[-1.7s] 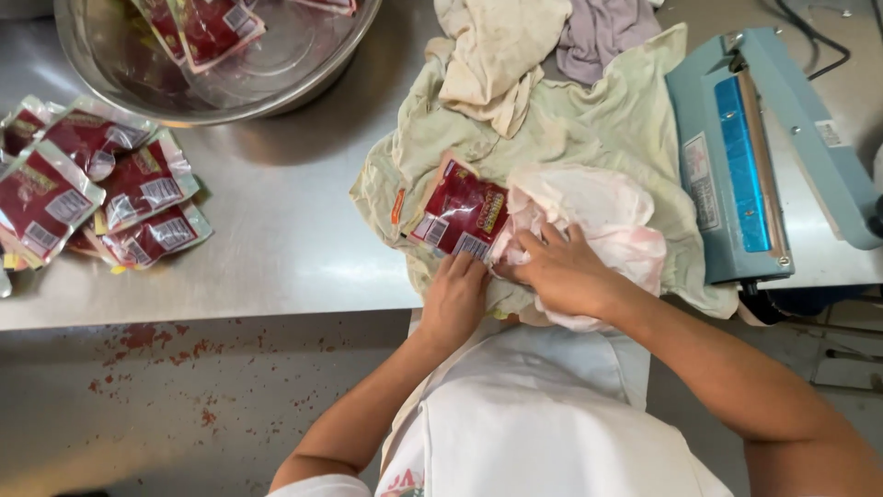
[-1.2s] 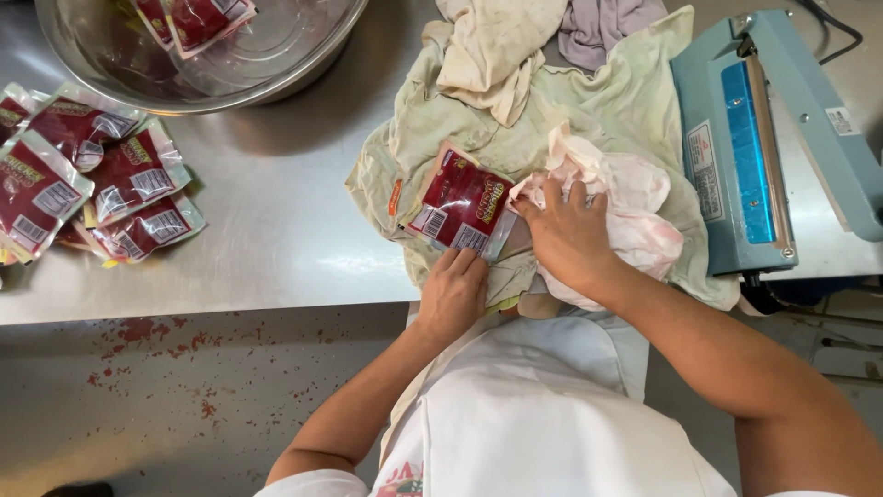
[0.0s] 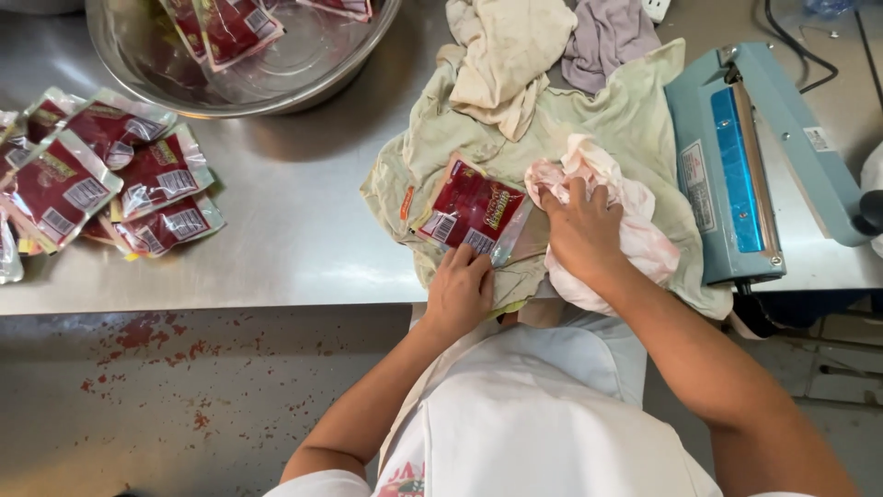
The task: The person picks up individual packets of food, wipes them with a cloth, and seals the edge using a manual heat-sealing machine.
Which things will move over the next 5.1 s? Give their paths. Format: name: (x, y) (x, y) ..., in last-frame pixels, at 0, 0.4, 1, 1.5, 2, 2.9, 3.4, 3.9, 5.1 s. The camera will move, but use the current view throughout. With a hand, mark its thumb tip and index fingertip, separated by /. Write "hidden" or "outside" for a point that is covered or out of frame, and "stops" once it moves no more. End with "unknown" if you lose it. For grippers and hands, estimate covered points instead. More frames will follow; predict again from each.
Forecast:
red food packet: (475, 210) (382, 235) (8, 91) stops
red food packet: (236, 28) (236, 28) (236, 28) outside (381, 25) (509, 219) (501, 226) (505, 222) hidden
pink-stained white cloth: (604, 221) (607, 222) (602, 218) (605, 225) (603, 230) (603, 230) (603, 230) (595, 247) (538, 244)
left hand: (489, 268)/(485, 276) (300, 183)/(297, 182) outside outside outside (465, 205)/(470, 209) (452, 212)/(463, 217) (458, 212)/(457, 214) (465, 217)/(463, 237)
right hand: (563, 215)/(544, 199) (565, 223)/(548, 199) (565, 224)/(545, 195) (566, 227)/(549, 199) (527, 163)/(529, 135) (568, 203)/(564, 207) (552, 211)/(548, 218) (590, 222)/(589, 176) (482, 229)/(476, 215)

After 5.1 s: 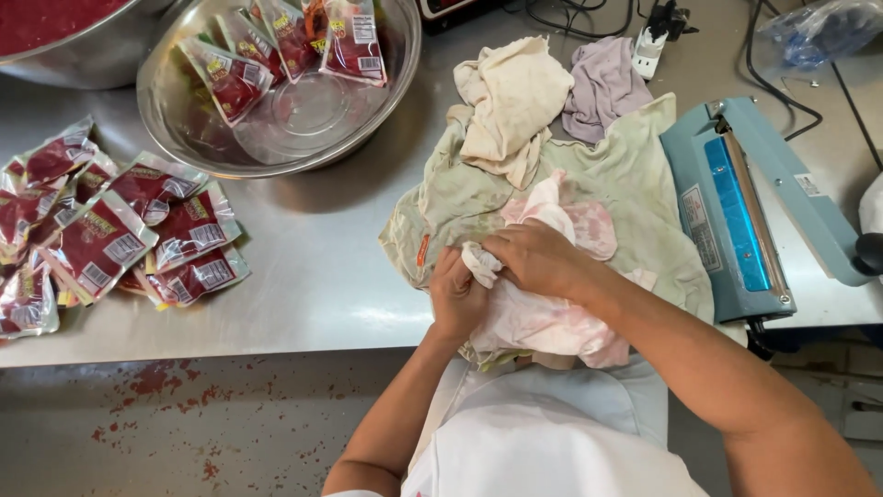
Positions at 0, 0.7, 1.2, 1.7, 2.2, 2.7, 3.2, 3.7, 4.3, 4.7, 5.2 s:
red food packet: hidden (526, 249) (518, 258) (509, 268) (522, 261) (506, 263) (503, 268) (519, 258) (513, 255) (635, 214) (748, 311)
pink-stained white cloth: (552, 283) (607, 276) (557, 268) (578, 281) (595, 274) (591, 264) (571, 273) (639, 200) (619, 194) (633, 157) (633, 157)
left hand: (482, 259)/(480, 277) (496, 239)/(491, 250) (484, 248)/(486, 262) (505, 253)/(496, 264) (501, 255)/(490, 262) (501, 256)/(500, 260) (489, 256)/(492, 259) (481, 252)/(485, 253) (486, 238)/(479, 238) (532, 219)/(605, 180) (714, 306)/(722, 292)
right hand: (497, 269)/(491, 256) (626, 231)/(627, 212) (496, 248)/(498, 243) (533, 239)/(544, 238) (578, 226)/(585, 226) (559, 230)/(553, 188) (536, 252)/(540, 255) (676, 87)/(681, 98) (526, 232)/(536, 231) (681, 211)/(687, 246) (806, 299)/(794, 317)

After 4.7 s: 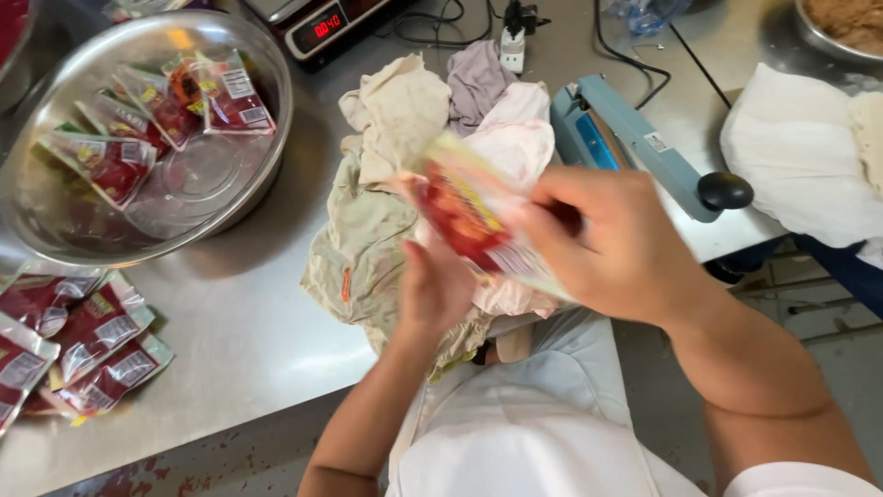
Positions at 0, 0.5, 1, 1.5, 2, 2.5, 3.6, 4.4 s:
red food packet: (480, 221) (646, 269) (591, 175) (581, 183) (583, 182) (583, 184) (582, 170) (588, 157)
blue heat sealer lever with black knob: (648, 145) (648, 145) (648, 145) (627, 158) (628, 154) (629, 155) (627, 153) (641, 140)
left hand: (405, 244)/(473, 188) (611, 273)/(619, 256) (578, 185)/(558, 170) (571, 192)/(555, 170) (569, 195)/(561, 177) (569, 186)/(568, 182) (579, 176)/(564, 157) (589, 167)/(572, 144)
right hand: (514, 210)/(535, 238) (690, 243)/(687, 261) (649, 137)/(646, 142) (670, 205)/(665, 174) (676, 211)/(667, 187) (679, 213)/(668, 190) (685, 211)/(665, 212) (707, 155)/(691, 153)

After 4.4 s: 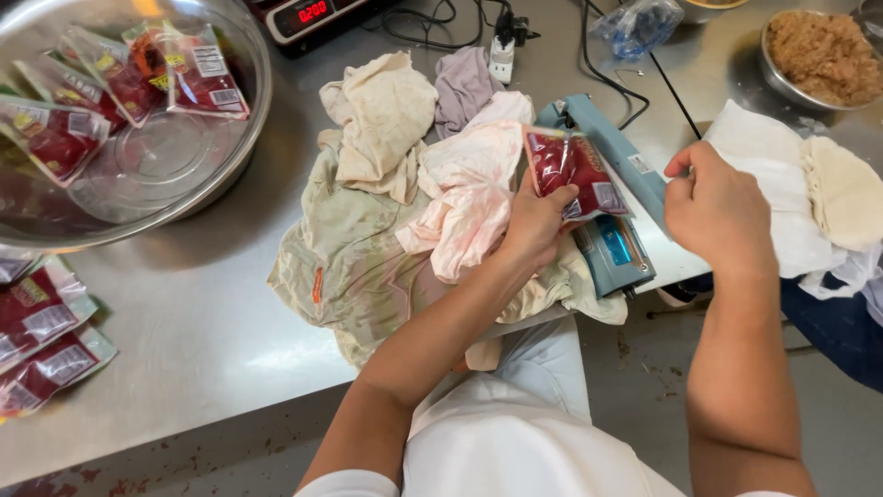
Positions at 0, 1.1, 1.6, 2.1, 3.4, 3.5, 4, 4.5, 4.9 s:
red food packet: (573, 175) hidden hidden hidden (384, 288) (380, 283) stops
pink-stained white cloth: (466, 186) (401, 216) (390, 231) (400, 226) (501, 203) (507, 195) (503, 204) (500, 225) (476, 241)
blue heat sealer lever with black knob: (628, 166) (609, 180) stops
left hand: (575, 187)/(560, 161) (324, 319)/(314, 312) (325, 313)/(324, 315) (324, 313)/(323, 314) (342, 316)/(326, 298) (396, 318)/(390, 310) (402, 334)/(401, 330) (412, 319)/(403, 327) (406, 317)/(400, 325)
right hand: (690, 187)/(673, 182) (348, 338)/(321, 315) (348, 344)/(318, 318) (343, 331)/(330, 308) (481, 271)/(473, 258) (492, 269)/(485, 258) (472, 261)/(460, 216) (461, 288)/(461, 268) (433, 300)/(429, 291)

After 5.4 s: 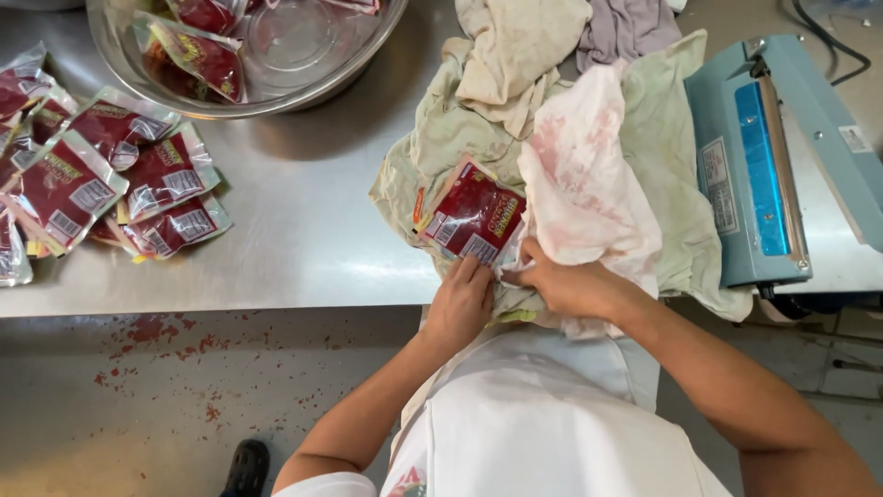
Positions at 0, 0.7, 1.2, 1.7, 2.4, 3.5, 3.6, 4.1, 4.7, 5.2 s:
red food packet: (475, 214) (479, 216) (476, 217) (470, 215) (465, 232) (232, 175) (75, 123) (6, 103) stops
red food packet: (197, 58) (197, 58) (197, 58) (197, 58) (197, 58) (197, 58) (197, 58) (205, 60) (284, 1) (530, 197)
pink-stained white cloth: (590, 186) (594, 181) (593, 183) (581, 191) (561, 178) (596, 191) (594, 192) (609, 188) (642, 148) (657, 128)
left hand: (490, 281)/(487, 281) (493, 282)/(489, 286) (493, 280)/(491, 287) (493, 280)/(492, 283) (431, 236)/(417, 234) (106, 201)/(104, 204) outside (175, 28)/(146, 27) outside (503, 232)/(515, 179)
right hand: (542, 293)/(513, 294) (535, 265)/(511, 251) (538, 260)/(519, 250) (528, 286)/(506, 261) (466, 205)/(455, 191) (533, 204)/(527, 168) (522, 215)/(523, 172) (608, 227)/(590, 210) (571, 154)/(563, 120) (563, 200)/(570, 202)

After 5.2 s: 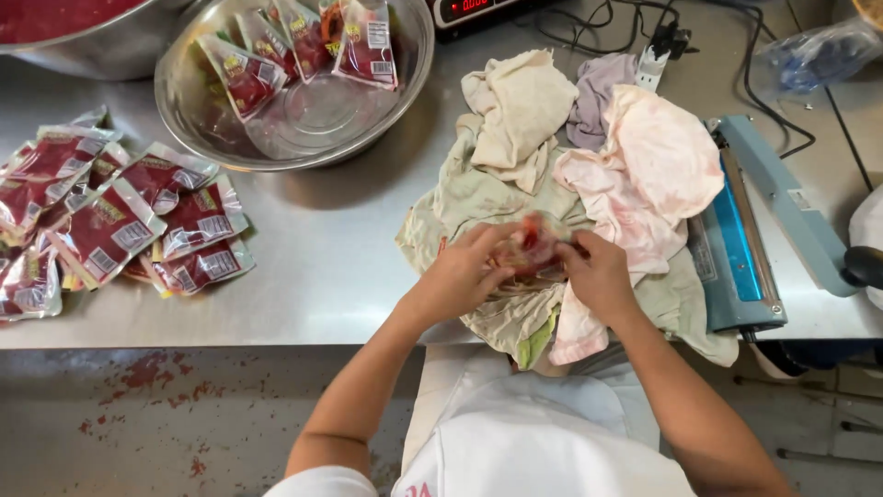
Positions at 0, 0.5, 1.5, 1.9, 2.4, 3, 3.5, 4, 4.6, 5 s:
red food packet: (531, 246) (537, 251) (537, 263) (538, 260) (537, 260) (524, 262) (515, 268) (517, 269) (519, 270) (530, 263)
pink-stained white cloth: (637, 186) (637, 186) (637, 186) (637, 186) (637, 186) (607, 198) (613, 203) (598, 222) (620, 223) (611, 210)
left hand: (509, 274)/(519, 227) (500, 238)/(503, 234) (496, 233)/(507, 243) (487, 241)/(496, 254) (486, 239)/(496, 250) (497, 239)/(496, 234) (500, 241)/(498, 239) (501, 262)/(498, 259) (496, 253)/(492, 253) (498, 246)/(498, 246)
right hand: (561, 249)/(567, 251) (589, 258)/(582, 266) (587, 251)/(583, 260) (583, 252)/(581, 243) (608, 313)/(596, 283) (588, 208)/(588, 179) (519, 217)/(511, 196) (497, 299)/(479, 238) (546, 268)/(566, 246) (567, 250)/(571, 191)

